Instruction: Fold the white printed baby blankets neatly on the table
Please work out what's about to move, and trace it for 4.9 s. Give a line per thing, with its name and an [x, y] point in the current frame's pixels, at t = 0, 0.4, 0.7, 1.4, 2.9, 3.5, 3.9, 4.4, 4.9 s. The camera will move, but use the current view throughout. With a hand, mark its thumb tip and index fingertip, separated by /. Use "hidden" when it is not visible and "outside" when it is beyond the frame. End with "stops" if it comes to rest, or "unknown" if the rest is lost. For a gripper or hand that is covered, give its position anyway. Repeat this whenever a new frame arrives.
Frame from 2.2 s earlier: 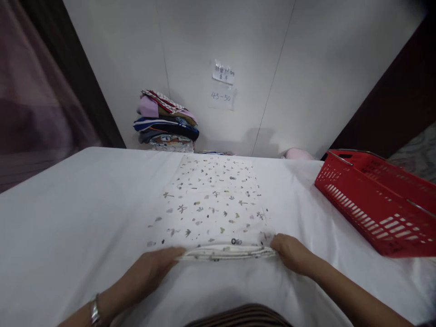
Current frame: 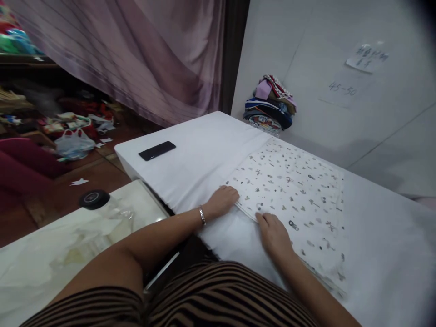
white printed baby blanket: [294, 193] [292, 191] [292, 193] [291, 191] [282, 186] [281, 185] [281, 185] [276, 185] [280, 189]
left hand: [235, 199]/[236, 201] [210, 189]/[213, 187] [215, 192]/[218, 190] [213, 191]/[212, 192] unknown
right hand: [264, 225]/[255, 215] [264, 225]/[255, 216] [263, 225]/[255, 216] [263, 225]/[255, 216] [311, 225]/[315, 212] [296, 218]/[304, 207] [297, 222]/[306, 206] [297, 218]/[304, 205] [337, 189]/[343, 190]

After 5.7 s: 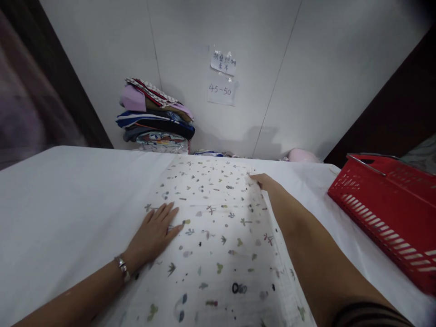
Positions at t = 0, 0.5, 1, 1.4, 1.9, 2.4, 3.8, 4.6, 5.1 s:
white printed baby blanket: [210, 227] [209, 233] [207, 233] [207, 233] [210, 249] [213, 252] [212, 258] stops
left hand: [180, 227]/[178, 210] [180, 223]/[179, 209] [184, 201]/[180, 190] [181, 225]/[179, 209] outside/[282, 319] [298, 311]/[291, 312] [308, 318]/[300, 326] [305, 319]/[297, 316] [307, 318]/[298, 322]
right hand: [248, 176]/[252, 179] [251, 179]/[255, 171] [220, 216]/[221, 200] [243, 242]/[241, 221] [314, 277]/[308, 271] [312, 323]/[309, 314] [313, 313]/[307, 324] [313, 312]/outside [313, 314]/outside

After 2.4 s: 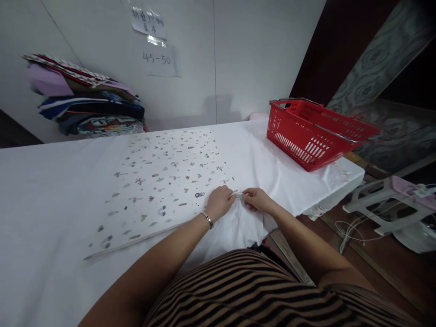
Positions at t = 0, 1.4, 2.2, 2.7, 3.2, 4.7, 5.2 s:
left hand: [233, 196]/[232, 200] [236, 195]/[235, 202] [236, 197]/[234, 200] [236, 196]/[234, 201] [238, 196]/[236, 199] [195, 216]/[211, 206] [195, 213]/[205, 202]
right hand: [242, 200]/[241, 197] [241, 194]/[237, 199] [241, 193]/[239, 200] [240, 194]/[239, 200] [241, 192]/[239, 200] [245, 195]/[247, 200] [247, 188]/[247, 192]

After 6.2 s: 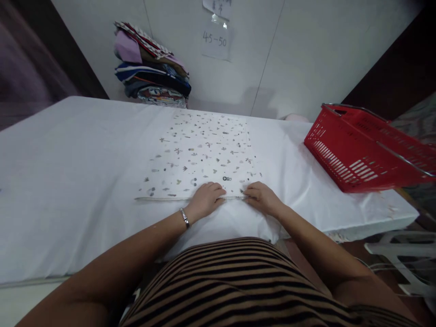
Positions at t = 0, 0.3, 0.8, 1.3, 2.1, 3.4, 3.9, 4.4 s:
left hand: [225, 199]/[226, 195] [226, 196]/[225, 196] [226, 193]/[224, 196] [223, 193]/[224, 192] [223, 198]/[223, 200] [219, 197]/[222, 197] [216, 187]/[224, 187] [218, 198]/[222, 198]
right hand: [245, 199]/[242, 196] [243, 198]/[241, 196] [242, 200]/[240, 196] [244, 193]/[242, 193] [243, 198]/[242, 197] [250, 195]/[246, 193] [260, 182]/[253, 178] [256, 196]/[251, 196]

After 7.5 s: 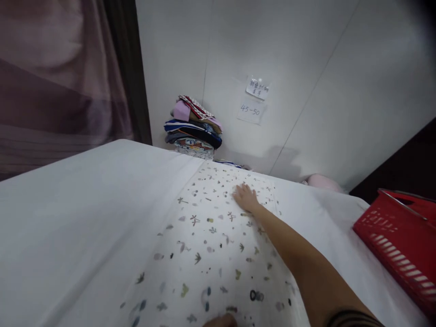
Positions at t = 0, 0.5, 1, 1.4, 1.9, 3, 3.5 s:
white printed baby blanket: hidden hidden [232, 237] [232, 242] [235, 260] [237, 248] [237, 248]
right hand: [234, 194]/[237, 186] [255, 191]/[259, 187] [245, 217]/[246, 206] [224, 259]/[223, 236] outside/[238, 304] outside/[246, 310] outside/[245, 322]

